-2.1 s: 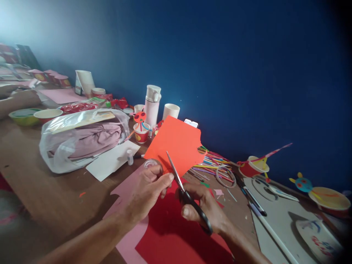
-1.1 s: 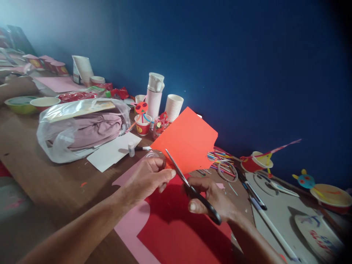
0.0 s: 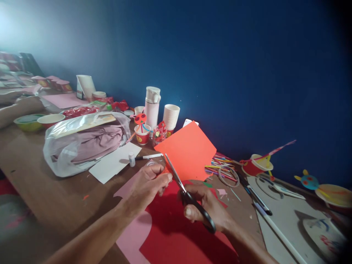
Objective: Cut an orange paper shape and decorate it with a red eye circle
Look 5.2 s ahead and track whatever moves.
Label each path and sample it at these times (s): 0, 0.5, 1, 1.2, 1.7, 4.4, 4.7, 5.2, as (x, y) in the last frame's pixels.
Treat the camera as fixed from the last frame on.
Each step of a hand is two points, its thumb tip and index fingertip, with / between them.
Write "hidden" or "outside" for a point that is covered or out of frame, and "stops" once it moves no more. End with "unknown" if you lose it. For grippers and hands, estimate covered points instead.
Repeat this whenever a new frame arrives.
black-handled scissors: (186, 194) (186, 196) (185, 197) (185, 198) (184, 197) (201, 177) stops
orange paper sheet: (188, 151) (193, 154) (190, 155) (190, 157) (191, 157) (176, 191) stops
small orange paper cutout: hidden hidden hidden hidden hidden (159, 175) (159, 161) (162, 166)
left hand: (171, 175)/(166, 186) (172, 178)/(165, 187) (174, 179)/(168, 188) (172, 179)/(166, 188) (172, 180)/(164, 188) (165, 171)/(156, 186) (163, 159)/(157, 167) (164, 166)/(158, 173)
right hand: (185, 215)/(182, 208) (184, 216)/(183, 208) (184, 213)/(184, 210) (184, 214)/(184, 210) (183, 215)/(182, 209) (206, 184)/(199, 178) (207, 190)/(201, 185) (212, 190)/(203, 184)

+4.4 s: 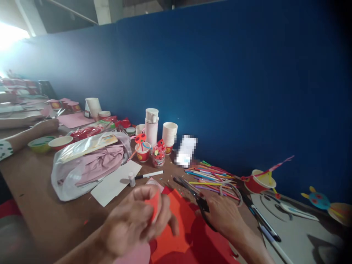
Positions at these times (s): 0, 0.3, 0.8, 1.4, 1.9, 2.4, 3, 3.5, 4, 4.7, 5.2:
black-handled scissors: (199, 199) (199, 202) (201, 201) (202, 205) (204, 204) (204, 204) (204, 204) (204, 204) (204, 204) (199, 204) (203, 206)
orange paper sheet: (176, 227) (176, 227) (176, 227) (176, 227) (168, 220) (162, 218) (179, 203) (171, 208) (175, 226) (171, 227) (171, 227)
small orange paper cutout: (155, 204) (158, 183) (161, 188) (155, 182) (154, 179) (154, 179) (153, 177) (145, 172) (152, 176) (164, 187) (175, 182)
left hand: (160, 201)/(152, 215) (161, 182)/(155, 190) (163, 188)/(157, 195) (157, 182)/(152, 189) (157, 180)/(152, 188) (156, 178)/(152, 188) (156, 178)/(156, 179) (148, 175)/(148, 173) (154, 179)/(154, 177) (168, 188)/(167, 195) (178, 182)/(178, 190)
right hand: (205, 206)/(199, 198) (208, 212)/(201, 206) (212, 212)/(204, 205) (214, 216)/(209, 209) (169, 223)/(166, 202) (165, 221)/(167, 200) (193, 196)/(195, 201) (181, 226)/(176, 252) outside (207, 213)/(203, 206) (219, 216)/(210, 208)

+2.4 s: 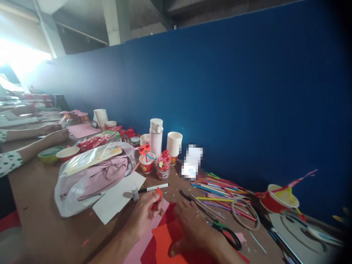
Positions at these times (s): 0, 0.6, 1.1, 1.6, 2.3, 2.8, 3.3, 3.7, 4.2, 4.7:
black-handled scissors: (217, 226) (217, 226) (217, 226) (217, 226) (210, 224) (214, 227) (210, 219) (196, 240) stops
orange paper sheet: (168, 243) (187, 225) (178, 232) (183, 254) (177, 254) stops
small orange paper cutout: (159, 194) (157, 191) (149, 186) (156, 190) (169, 204) (181, 199) (180, 208) (182, 212) (183, 215) (184, 217)
left hand: (161, 192)/(157, 205) (161, 193)/(161, 194) (153, 189)/(152, 187) (159, 193)/(159, 192) (174, 205)/(173, 213) (185, 200)/(185, 209) (186, 212)/(182, 215) (185, 215)/(184, 219) (186, 219)/(186, 221) (188, 220)/(187, 226)
right hand: (171, 243)/(173, 217) (201, 214)/(205, 220) (190, 254)/outside outside (219, 235)/(214, 226) (234, 241)/(222, 230) (225, 250)/(201, 217) (198, 260)/(194, 249) outside/(194, 250) (198, 263)/(194, 249)

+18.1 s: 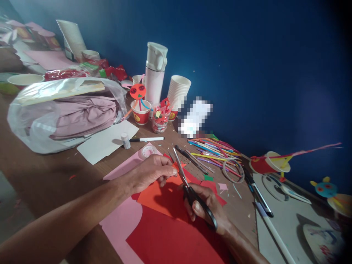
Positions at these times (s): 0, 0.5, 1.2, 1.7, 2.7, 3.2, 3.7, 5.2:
right hand: (193, 207)/(178, 197) (192, 206)/(177, 196) (190, 211)/(178, 197) (189, 210)/(178, 198) (190, 206)/(178, 197) (189, 206)/(178, 201) (188, 208)/(182, 204) (187, 208)/(177, 201)

